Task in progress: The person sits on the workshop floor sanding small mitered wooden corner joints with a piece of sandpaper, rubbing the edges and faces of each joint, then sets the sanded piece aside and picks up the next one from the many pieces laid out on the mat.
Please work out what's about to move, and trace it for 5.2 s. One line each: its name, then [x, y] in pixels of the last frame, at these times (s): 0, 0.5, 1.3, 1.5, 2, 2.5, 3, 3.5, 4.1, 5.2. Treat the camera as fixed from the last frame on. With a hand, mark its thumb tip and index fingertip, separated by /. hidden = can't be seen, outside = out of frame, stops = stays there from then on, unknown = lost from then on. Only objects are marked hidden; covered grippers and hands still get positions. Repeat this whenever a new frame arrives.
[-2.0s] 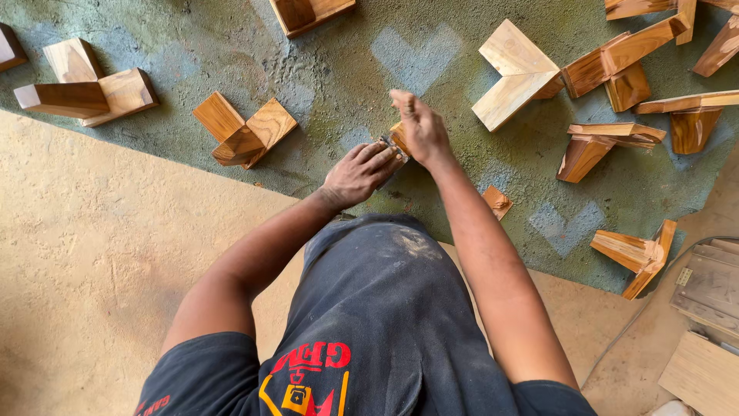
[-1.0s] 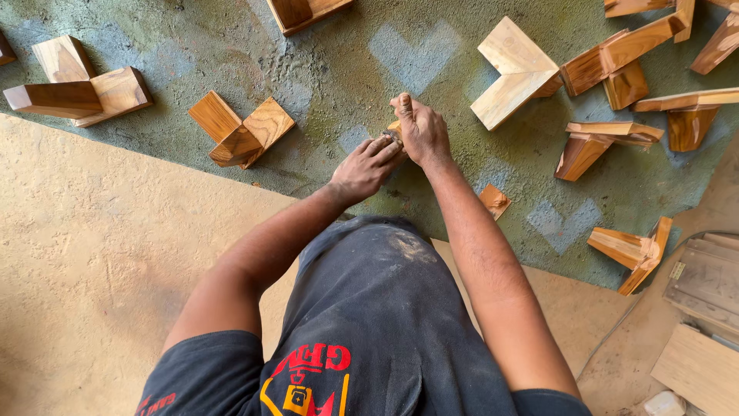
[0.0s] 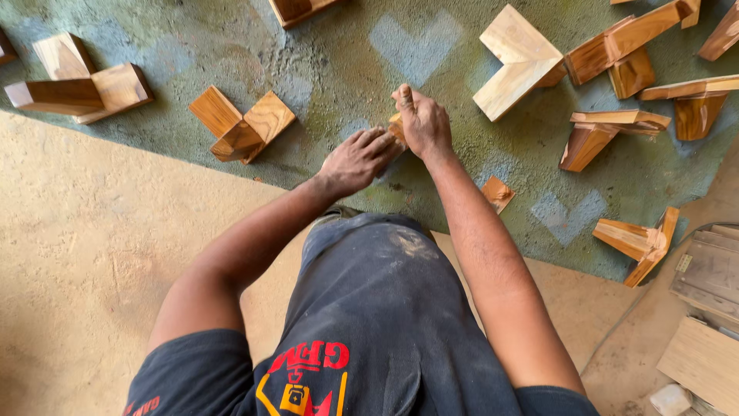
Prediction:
brown wooden corner leg joint: [397, 127] [391, 141] [392, 142] [389, 150] [395, 125] [382, 144] [391, 133] [391, 129] [395, 135] [412, 133]
putty-stained square scraper sheet: [385, 169] hidden hidden hidden [297, 132] [313, 127] [353, 132] [366, 129] [368, 117] [386, 140]
left hand: [386, 167]/[404, 143] [378, 183]/[381, 169] [376, 188]/[384, 169] [359, 163]/[363, 151] [295, 132]/[303, 125] [310, 128]/[319, 117] [350, 150]/[362, 123] [371, 161]/[379, 131] [367, 137]/[375, 119] [379, 151]/[401, 137]
right hand: [405, 88]/[396, 94] [400, 89]/[396, 97] [394, 93]/[395, 96] [387, 114]/[406, 106] [421, 164]/[428, 124] [381, 179]/[405, 133] [388, 165]/[412, 120] [387, 161]/[407, 118] [389, 165]/[411, 122] [413, 161]/[421, 136]

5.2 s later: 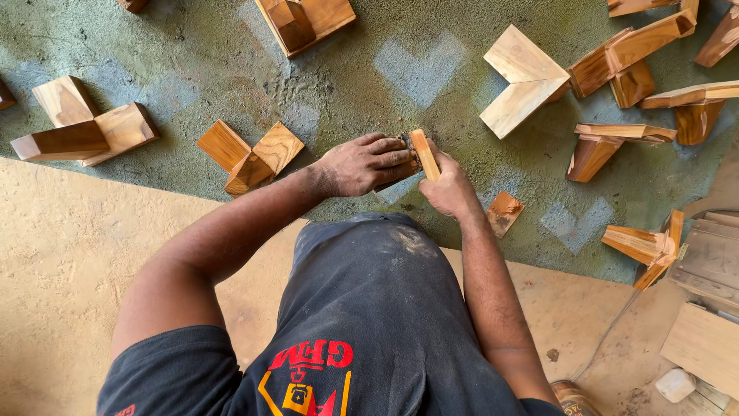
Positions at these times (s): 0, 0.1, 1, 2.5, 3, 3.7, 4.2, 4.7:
brown wooden corner leg joint: [423, 156] [423, 156] [421, 159] [407, 161] [409, 162] [419, 157] [419, 136] [407, 142]
putty-stained square scraper sheet: [401, 169] [402, 168] [401, 172] [361, 153] [322, 173] [341, 174] [377, 170] [374, 165]
left hand: [395, 180]/[416, 165] [400, 184]/[420, 165] [397, 183]/[419, 167] [354, 183]/[375, 161] [328, 193]/[338, 172] [343, 179]/[348, 163] [378, 173]/[384, 159] [372, 171]/[378, 155]
right hand: [426, 184]/[431, 157] [425, 185]/[431, 156] [421, 186]/[429, 149] [424, 187]/[430, 144] [424, 188]/[435, 146] [439, 150]/[441, 144] [458, 129]/[451, 122] [424, 142]/[435, 126]

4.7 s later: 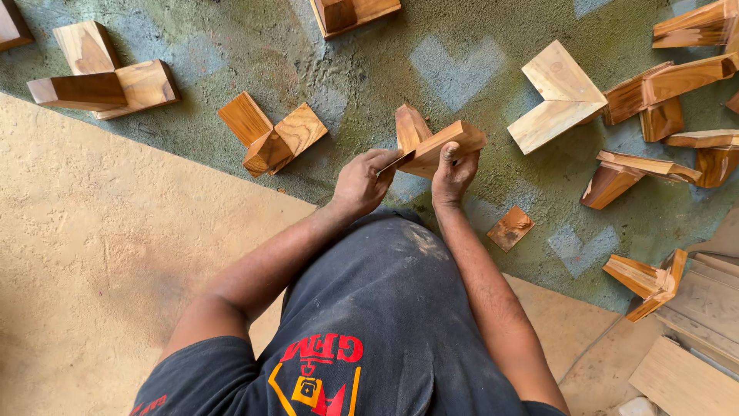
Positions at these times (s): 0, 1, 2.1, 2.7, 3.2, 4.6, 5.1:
brown wooden corner leg joint: [432, 143] [432, 145] [451, 157] [448, 162] [448, 164] [449, 169] [458, 156]
putty-stained square scraper sheet: [397, 162] [374, 171] [401, 156] [443, 175] [446, 179] hidden [444, 201]
left hand: [395, 168]/[403, 153] [381, 176]/[390, 168] [389, 178]/[409, 162] [418, 202]/[444, 195] [428, 204]/[448, 202] [426, 207]/[436, 200] [444, 204]/[464, 155]
right hand: [451, 146]/[462, 132] [455, 147]/[462, 133] [488, 130]/[457, 132] [459, 136]/[434, 139] [455, 140]/[431, 141] [477, 139]/[444, 132] [497, 135]/[473, 119]

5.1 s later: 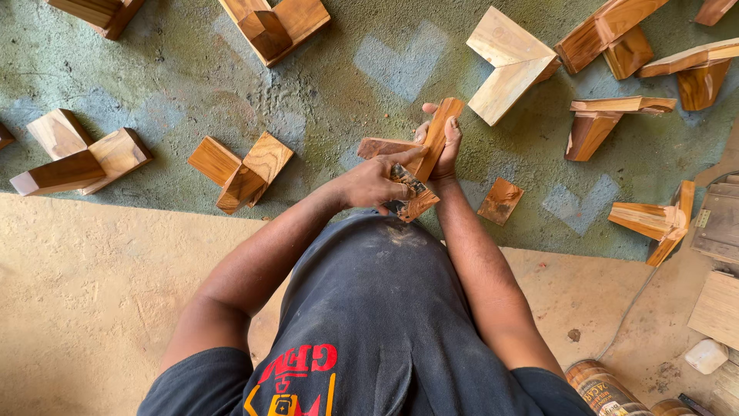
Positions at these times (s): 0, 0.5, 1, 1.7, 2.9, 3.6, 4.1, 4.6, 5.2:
brown wooden corner leg joint: [424, 144] [437, 132] [445, 134] [442, 148] [439, 160] [447, 156] [457, 152] [458, 153] [438, 181]
putty-stained square scraper sheet: [412, 194] [402, 191] [378, 159] [375, 142] [350, 136] [330, 154] [369, 167] [367, 155] [357, 182]
left hand: [411, 197]/[421, 144] [398, 190]/[422, 154] [377, 164]/[391, 149] [378, 143]/[382, 112] [336, 149]/[364, 135] [325, 151]/[349, 140] [364, 178]/[377, 158] [363, 167]/[370, 152] [355, 194]/[356, 178]
right hand: [456, 115]/[430, 105] [490, 105]/[471, 89] [496, 112]/[456, 95] [489, 135]/[483, 114] [482, 132]/[473, 112] [496, 128]/[484, 109] [508, 129]/[492, 110] [511, 141]/[497, 126] [433, 211]/[460, 172]

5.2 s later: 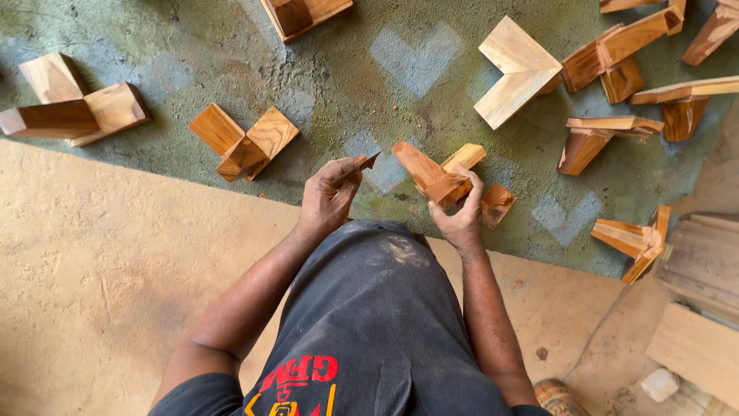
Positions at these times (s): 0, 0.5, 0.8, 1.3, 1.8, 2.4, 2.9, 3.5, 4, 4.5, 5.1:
brown wooden corner leg joint: [440, 174] [462, 174] [466, 176] [466, 170] [460, 162] [450, 163] stops
putty-stained square scraper sheet: [364, 163] [410, 191] [386, 200] [415, 163] [532, 181] [513, 139] [511, 138] [511, 136] [512, 135] [474, 132] [487, 134]
left hand: [360, 175]/[363, 159] [407, 200]/[412, 187] [386, 206]/[385, 194] [398, 158]/[405, 148] [436, 177]/[450, 160] [427, 204]/[439, 188] [427, 203]/[441, 176] [419, 213]/[433, 184] [416, 219]/[432, 189] [456, 145]/[462, 104] [418, 195]/[423, 184]
right hand: [431, 204]/[463, 167] [452, 196]/[472, 151] [451, 197]/[473, 152] [447, 194]/[496, 152] [536, 200]/[527, 185] [520, 155]/[501, 155] [517, 154]/[500, 154] [517, 151]/[498, 157] [517, 151]/[498, 160] [486, 139]/[473, 149] [498, 144]/[483, 158]

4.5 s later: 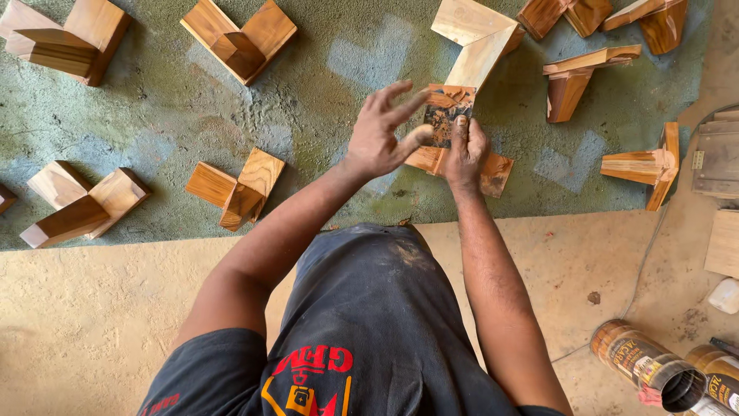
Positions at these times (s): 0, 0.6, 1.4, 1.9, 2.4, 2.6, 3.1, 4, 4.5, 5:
brown wooden corner leg joint: [428, 158] [428, 158] [428, 158] [428, 158] [428, 158] [428, 158] [428, 158] [432, 5] outside outside
putty-stained square scraper sheet: [448, 114] [461, 112] [464, 111] [463, 111] [468, 108] [492, 115] [354, 168] [354, 158] [334, 163] [345, 158]
wooden corner leg joint with pale base: [478, 37] [478, 37] [478, 37] [478, 37] [478, 37] [478, 37] [478, 37] [478, 37] [474, 41] [432, 108]
left hand: [430, 136]/[426, 94] [414, 189]/[416, 177] [419, 214]/[426, 188] [416, 208]/[422, 192] [400, 222]/[414, 205] [393, 193]/[393, 172] [343, 181]/[350, 178] [342, 164]/[350, 166] [324, 170]/[331, 166] [334, 163]/[340, 164]
right hand: [461, 119]/[452, 131] [476, 119]/[465, 136] [478, 119]/[465, 133] [477, 118]/[467, 135] [480, 116]/[468, 131] [499, 136]/[483, 140] [438, 175]/[460, 165] [485, 11]/[476, 5] [461, 61]/[473, 73] [443, 144]/[441, 125]

